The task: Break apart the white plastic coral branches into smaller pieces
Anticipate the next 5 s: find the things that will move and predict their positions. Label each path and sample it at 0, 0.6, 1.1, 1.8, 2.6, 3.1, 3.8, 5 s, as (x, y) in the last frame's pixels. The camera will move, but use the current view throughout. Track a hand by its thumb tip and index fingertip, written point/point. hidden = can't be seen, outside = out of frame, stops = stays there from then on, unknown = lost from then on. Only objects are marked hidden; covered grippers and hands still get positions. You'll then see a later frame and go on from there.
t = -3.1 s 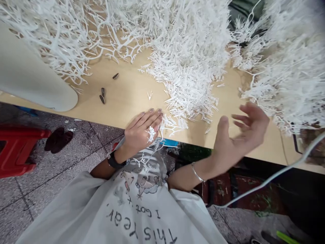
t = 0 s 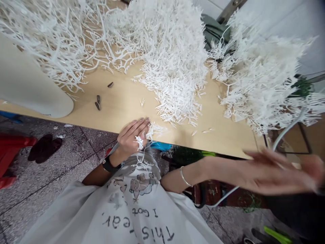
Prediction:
right hand: (215, 120)/(210, 104) (166, 125)/(161, 129) (214, 130)/(198, 122) (176, 125)/(173, 117) (258, 132)/(262, 122) (163, 132)/(162, 125) (279, 151)/(277, 136) (171, 144)/(168, 141)

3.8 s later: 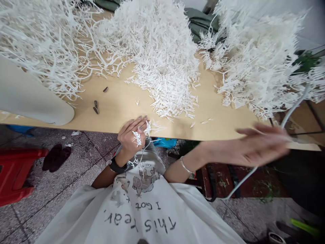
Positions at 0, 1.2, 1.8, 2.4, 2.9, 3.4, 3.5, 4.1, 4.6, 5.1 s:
white plastic coral branch: (142, 138) (144, 136) (142, 135) (146, 133) (142, 137) (143, 134) (141, 135) (157, 126) (152, 120) (148, 127)
left hand: (140, 127)/(150, 121) (142, 126)/(148, 121) (141, 127)/(149, 120) (141, 127)/(149, 120) (140, 127)/(150, 120) (145, 130)/(149, 117) (147, 132)/(147, 113) (155, 147)/(146, 130) (151, 140)/(159, 132) (149, 139)/(152, 136)
right hand: (269, 129)/(263, 115) (169, 138)/(165, 135) unknown

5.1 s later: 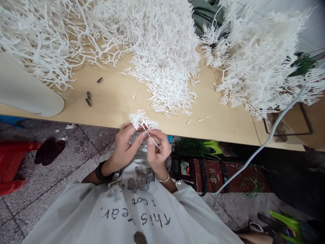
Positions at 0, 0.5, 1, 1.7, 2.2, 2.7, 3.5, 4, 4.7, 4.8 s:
white plastic coral branch: (142, 123) (139, 126) (137, 134) (156, 146) (131, 130) (137, 129) (143, 140) (139, 135) (170, 160) (169, 160)
left hand: (143, 135)/(147, 132) (145, 139)/(150, 133) (144, 142)/(144, 149) (151, 150)/(137, 162) (134, 134)/(140, 142) (138, 135)/(138, 146) (142, 147)/(137, 162) (140, 143)/(138, 158) (164, 167)/(152, 179) (164, 168)/(152, 180)
right hand: (149, 139)/(149, 131) (167, 143)/(153, 140) (148, 137)/(150, 143) unknown

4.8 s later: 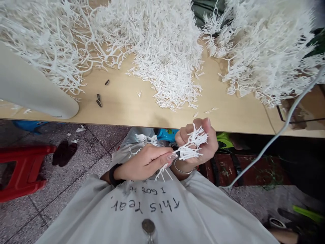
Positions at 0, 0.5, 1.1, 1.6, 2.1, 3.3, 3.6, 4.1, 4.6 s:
white plastic coral branch: (180, 149) (158, 137) (158, 127) (170, 137) (154, 128) (152, 147) (153, 138) (159, 138) (135, 134)
left hand: (176, 156)/(165, 169) (153, 145)/(147, 164) (157, 134)/(152, 152) (166, 139)/(157, 155) (151, 132)/(145, 150) (156, 146)/(141, 157) (154, 136)/(138, 147) (159, 133)/(141, 146) (127, 134)/(116, 150)
right hand: (211, 116)/(201, 137) (215, 101)/(207, 94) (164, 128)/(163, 129) (189, 114)/(185, 134) (231, 85)/(221, 87) (155, 141)/(164, 143) (157, 123)/(164, 135) (176, 113)/(166, 124) (300, 94)/(224, 96)

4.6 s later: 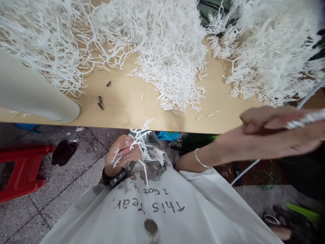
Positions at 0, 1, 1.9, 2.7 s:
white plastic coral branch: (139, 140) (162, 145) (145, 133) (154, 130)
left hand: (132, 141)/(120, 156) (158, 145)/(143, 157) (147, 131)/(138, 146) (150, 129)/(163, 118)
right hand: (316, 107)/(233, 103) (177, 124)/(176, 134) (191, 112)/(188, 105) (155, 153)/(152, 138)

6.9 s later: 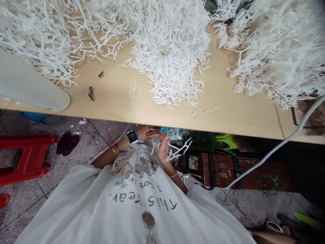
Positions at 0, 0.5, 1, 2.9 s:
white plastic coral branch: (176, 150) (179, 148) (166, 132) (161, 130)
right hand: (168, 137)/(149, 140) (204, 152)/(184, 186) (162, 144)/(141, 147) (248, 183)/(213, 166)

